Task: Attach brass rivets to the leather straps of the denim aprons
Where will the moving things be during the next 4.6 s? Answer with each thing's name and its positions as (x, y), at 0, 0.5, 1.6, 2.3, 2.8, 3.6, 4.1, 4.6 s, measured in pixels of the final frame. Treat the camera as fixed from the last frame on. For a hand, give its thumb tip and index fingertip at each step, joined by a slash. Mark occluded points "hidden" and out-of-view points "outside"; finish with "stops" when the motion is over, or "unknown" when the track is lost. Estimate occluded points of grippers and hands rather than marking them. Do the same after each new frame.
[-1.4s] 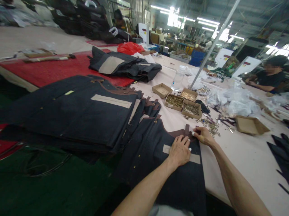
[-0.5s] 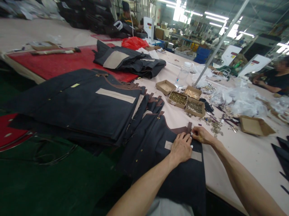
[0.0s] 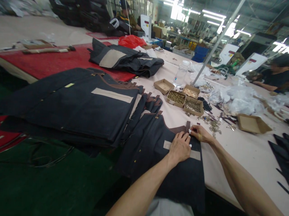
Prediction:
right hand: (191, 133)/(191, 133) (191, 132)/(191, 132) (202, 120)/(203, 121) (198, 121)/(198, 121) (194, 126)/(195, 128) (188, 131)/(189, 130) (187, 131)/(190, 129) (188, 130)/(192, 129)

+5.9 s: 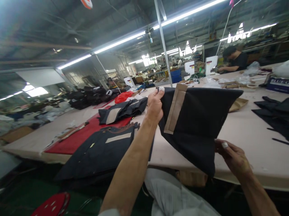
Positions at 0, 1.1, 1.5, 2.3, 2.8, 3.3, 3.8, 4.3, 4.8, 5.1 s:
dark denim apron with brown leather trim: (199, 120) (184, 118) (177, 133) (171, 147) (168, 146) (169, 147) (170, 149) stops
left hand: (165, 87)/(165, 90) (149, 105)/(150, 101) (153, 131)/(150, 125) (153, 143)/(145, 137) (185, 142)/(187, 139) (182, 159)/(181, 146) (184, 160)/(186, 158) (185, 158)/(187, 158) stops
right hand: (223, 145)/(218, 141) (200, 120)/(200, 116) (204, 147)/(202, 141) (184, 157)/(184, 138) (191, 150)/(189, 138) (191, 153)/(186, 145) (194, 161)/(193, 159) (194, 160)/(194, 160) (194, 159)/(194, 159) (197, 153)/(197, 149)

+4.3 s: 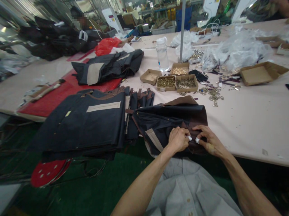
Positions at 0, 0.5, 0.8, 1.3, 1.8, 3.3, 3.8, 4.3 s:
right hand: (198, 141)/(198, 142) (199, 140)/(199, 140) (203, 134)/(204, 129) (199, 132)/(198, 129) (199, 125)/(198, 124) (177, 88)/(175, 88) (173, 89)/(175, 90) (177, 81)/(182, 86)

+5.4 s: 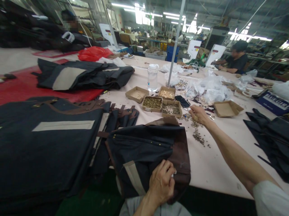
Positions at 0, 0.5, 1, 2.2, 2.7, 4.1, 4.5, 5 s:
dark denim apron with brown leather trim: (150, 154) (150, 160) (150, 155) (153, 158) (155, 159) (148, 161) (149, 167) (154, 166)
left hand: (170, 179)/(176, 174) (170, 184)/(175, 177) (171, 181)/(176, 175) (174, 189)/(184, 184) (174, 194)/(182, 186) (165, 184)/(171, 181) (165, 191)/(172, 185) (185, 192)/(181, 185)
right hand: (190, 111)/(189, 111) (171, 115)/(174, 117) (179, 107)/(183, 113) (214, 152)/(212, 152) (184, 179)/(180, 178) (200, 135)/(201, 134) (202, 136)/(203, 135) (186, 194)/(183, 189)

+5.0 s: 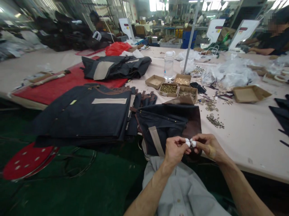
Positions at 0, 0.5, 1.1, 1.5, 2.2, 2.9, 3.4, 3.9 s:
left hand: (191, 143)/(189, 142) (195, 148)/(190, 146) (193, 146)/(192, 147) (181, 152)/(186, 148) (177, 141)/(180, 142) (185, 143)/(187, 144) stops
right hand: (193, 144)/(191, 144) (195, 148)/(193, 146) (196, 145)/(195, 143) (185, 141)/(183, 135) (186, 144)/(183, 144) (192, 145)/(189, 143) (194, 143)/(195, 143) (194, 146)/(192, 143)

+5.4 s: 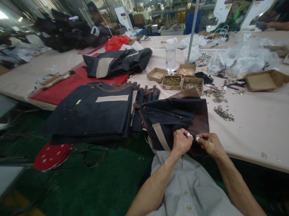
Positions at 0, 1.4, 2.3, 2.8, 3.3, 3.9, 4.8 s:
left hand: (190, 137)/(190, 137) (190, 139)/(191, 136) (189, 136)/(189, 133) (183, 134)/(183, 131) (180, 133)/(180, 130) (180, 141)/(182, 135) (181, 135)/(182, 133)
right hand: (198, 140)/(196, 140) (194, 137)/(193, 138) (191, 136)/(193, 134) (188, 137)/(187, 134) (189, 137)/(187, 135) stops

